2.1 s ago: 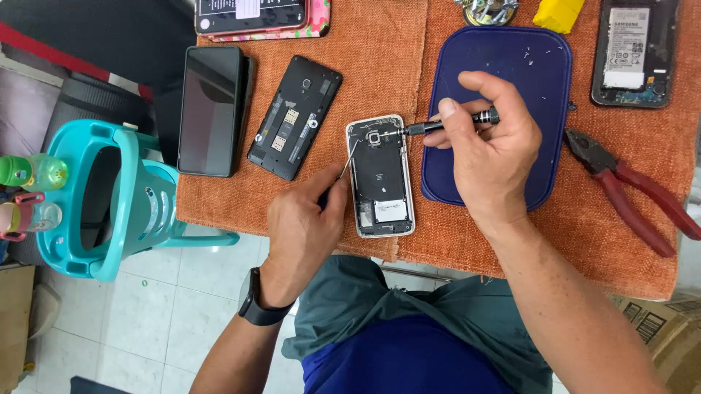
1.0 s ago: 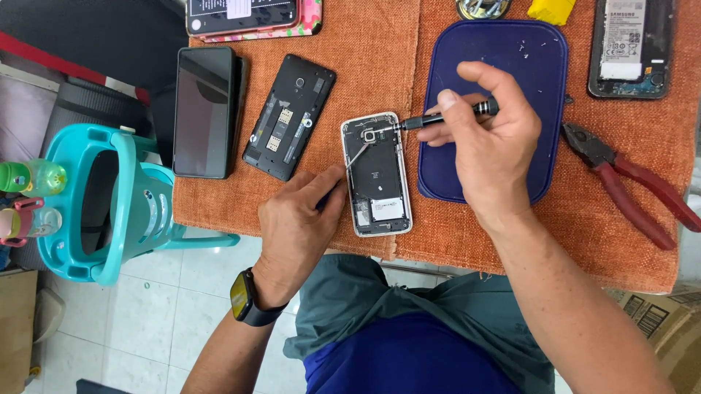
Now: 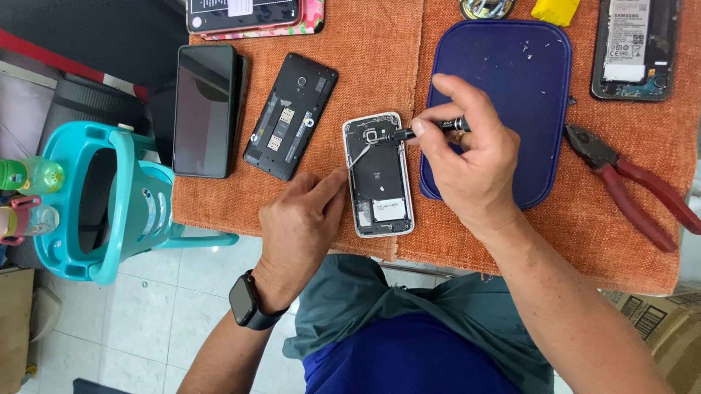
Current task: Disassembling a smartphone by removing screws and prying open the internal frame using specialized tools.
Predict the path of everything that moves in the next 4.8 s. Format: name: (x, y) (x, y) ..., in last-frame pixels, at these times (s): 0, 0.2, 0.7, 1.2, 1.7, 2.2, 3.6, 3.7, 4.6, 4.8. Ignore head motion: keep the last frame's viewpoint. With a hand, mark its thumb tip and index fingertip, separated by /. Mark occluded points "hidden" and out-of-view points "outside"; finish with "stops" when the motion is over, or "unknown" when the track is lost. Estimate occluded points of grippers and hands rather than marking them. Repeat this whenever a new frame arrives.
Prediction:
black and silver precision screwdriver: (425, 130) (424, 133) (423, 135) (400, 132) (377, 130) (353, 127) (353, 126) (354, 124) hidden hidden
blue-handled flathead screwdriver: (345, 173) (346, 173) (345, 172) (326, 175) (307, 177) (301, 171) (300, 172) (299, 173) (307, 169) (306, 169)
left hand: (342, 183)/(345, 171) (340, 183)/(344, 171) (340, 184)/(344, 172) (323, 188)/(324, 172) (311, 178)/(305, 169) (304, 172)/(295, 162) (303, 175)/(295, 166) (303, 174)/(294, 165) (310, 173)/(304, 163) (312, 171)/(303, 162)
right hand: (421, 120)/(438, 81) (417, 122)/(433, 85) (418, 123)/(428, 90) (372, 130)/(338, 80) (343, 122)/(329, 103) (350, 126)/(303, 96) (349, 127)/(309, 96) (348, 125)/(315, 100) (339, 136)/(297, 124) (346, 132)/(302, 118)

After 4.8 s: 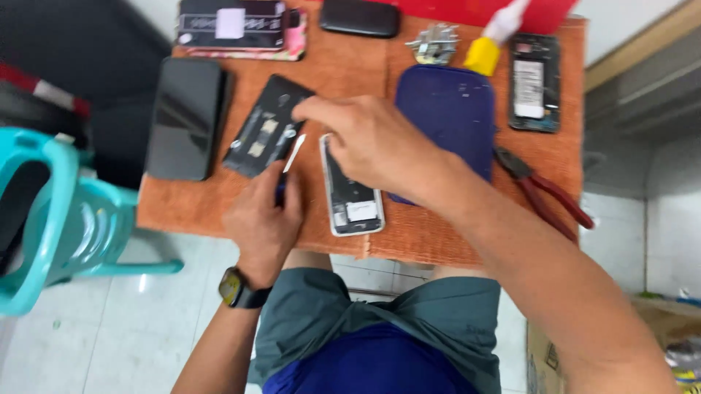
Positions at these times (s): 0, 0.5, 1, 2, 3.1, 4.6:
right hand: (331, 133)/(295, 117) (331, 127)/(300, 117) (329, 126)/(305, 122) (330, 129)/(301, 113) (335, 129)/(301, 116) (328, 128)/(305, 105)

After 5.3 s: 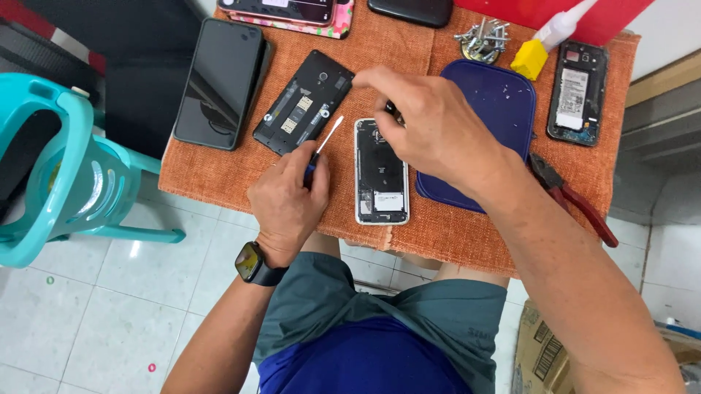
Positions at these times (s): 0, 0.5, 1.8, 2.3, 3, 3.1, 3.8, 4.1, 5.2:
left hand: (322, 155)/(314, 145) (320, 155)/(314, 146) (320, 154)/(314, 147) (321, 154)/(313, 145) (301, 168)/(306, 142) (302, 170)/(311, 143) (309, 156)/(301, 136) (306, 157)/(299, 136) (314, 161)/(311, 144)
right hand: (384, 112)/(357, 84) (378, 117)/(356, 91) (382, 112)/(352, 89) (380, 123)/(342, 100) (389, 109)/(361, 85) (391, 119)/(349, 89) (380, 112)/(360, 91) (372, 112)/(353, 96) (389, 119)/(351, 92)

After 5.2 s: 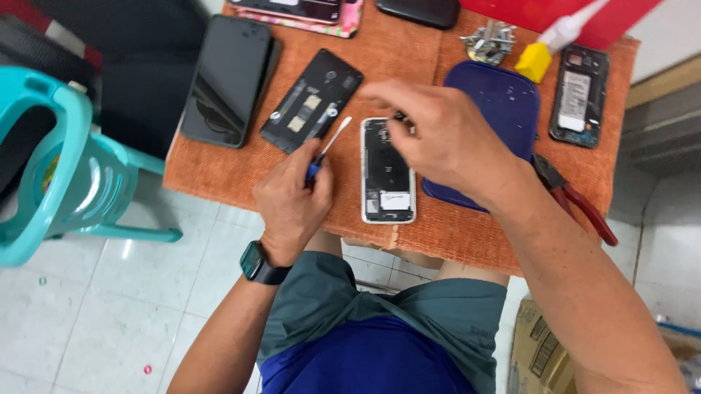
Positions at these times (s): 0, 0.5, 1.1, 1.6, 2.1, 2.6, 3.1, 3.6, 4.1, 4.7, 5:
black and silver precision screwdriver: (401, 117) hidden hidden hidden (395, 114) (391, 119) (394, 118) (397, 114) (512, 104) (656, 90) (667, 93)
blue-handled flathead screwdriver: (322, 154) (316, 159) (307, 160) (320, 157) (320, 155) (323, 157) (322, 156) (320, 158) (321, 156) (318, 156) (414, 160)
left hand: (321, 161)/(318, 143) (319, 161)/(313, 151) (311, 157)/(308, 150) (322, 158)/(322, 147) (322, 157)/(322, 148) (324, 161)/(324, 151) (324, 161)/(322, 152) (322, 162)/(322, 153) (325, 160)/(322, 149) (322, 162)/(313, 160) (419, 170)/(415, 152)
right hand: (399, 120)/(362, 92) (379, 125)/(377, 112) (383, 125)/(372, 114) (397, 108)/(363, 93) (394, 120)/(359, 87) (381, 116)/(371, 92) (392, 122)/(356, 96) (379, 114)/(376, 85) (392, 118)/(381, 81) (687, 72)/outside outside

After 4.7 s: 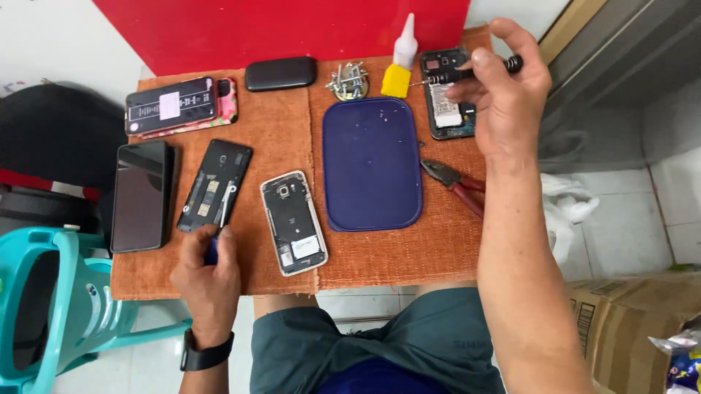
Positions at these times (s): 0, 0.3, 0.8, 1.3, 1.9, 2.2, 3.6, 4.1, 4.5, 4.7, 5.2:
black and silver precision screwdriver: (466, 74) (482, 71) (475, 63) (470, 66) (466, 67) (459, 66) hidden hidden hidden (451, 82) (442, 84)
blue-handled flathead screwdriver: (219, 229) (286, 207) (352, 170) (382, 166) (364, 174) (280, 197) (241, 277) (247, 274) (252, 274) (245, 241) (254, 208)
left hand: (223, 234)/(216, 234) (293, 215)/(286, 201) (354, 178)/(352, 162) (384, 175)/(379, 169) (365, 189)/(360, 168) (286, 204)/(283, 184) (243, 282)/(245, 265) (244, 280)/(251, 264) (251, 278)/(256, 262) (245, 248)/(249, 237) (253, 210)/(258, 200)
right hand: (473, 54)/(490, 26) (503, 47)/(502, 22) (493, 48)/(500, 16) (487, 48)/(489, 26) (478, 50)/(490, 46) (469, 56)/(478, 49) unknown

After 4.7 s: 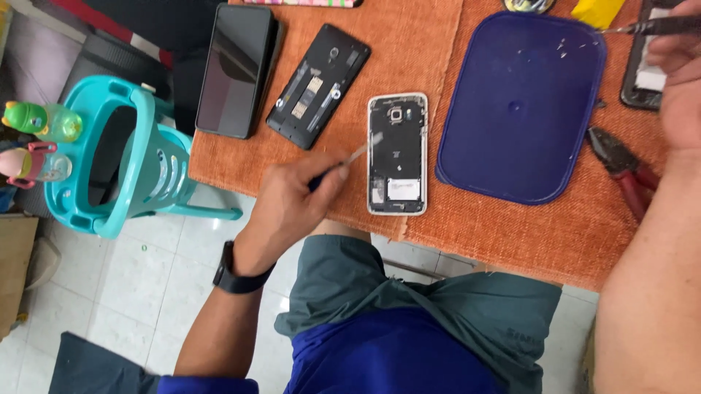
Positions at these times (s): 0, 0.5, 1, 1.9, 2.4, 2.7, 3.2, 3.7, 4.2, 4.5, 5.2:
black and silver precision screwdriver: (660, 25) (669, 24) (667, 24) (464, 53) (437, 67) (435, 68) (435, 68) (410, 71) (390, 68) (391, 65) (395, 65)
blue-handled flathead screwdriver: (344, 163) (360, 126) (363, 126) (361, 129) (361, 128) (361, 128) (361, 127) (330, 150) (317, 153) stops
left hand: (344, 171)/(349, 159) (360, 129)/(366, 118) (362, 130)/(369, 122) (361, 131)/(368, 121) (357, 131)/(369, 123) (357, 129)/(369, 121) (357, 130)/(370, 123) (330, 155)/(334, 146) (319, 157)/(321, 148) stops
right hand: (698, 34)/(685, 11) outside/(683, 7) outside/(682, 9) (452, 40)/outside (423, 54)/(426, 4) (424, 57)/(427, 2) (423, 57)/(423, 4) (410, 66)/(377, 23) (370, 68)/(361, 32) (369, 69)/(367, 33) (379, 70)/(377, 38)

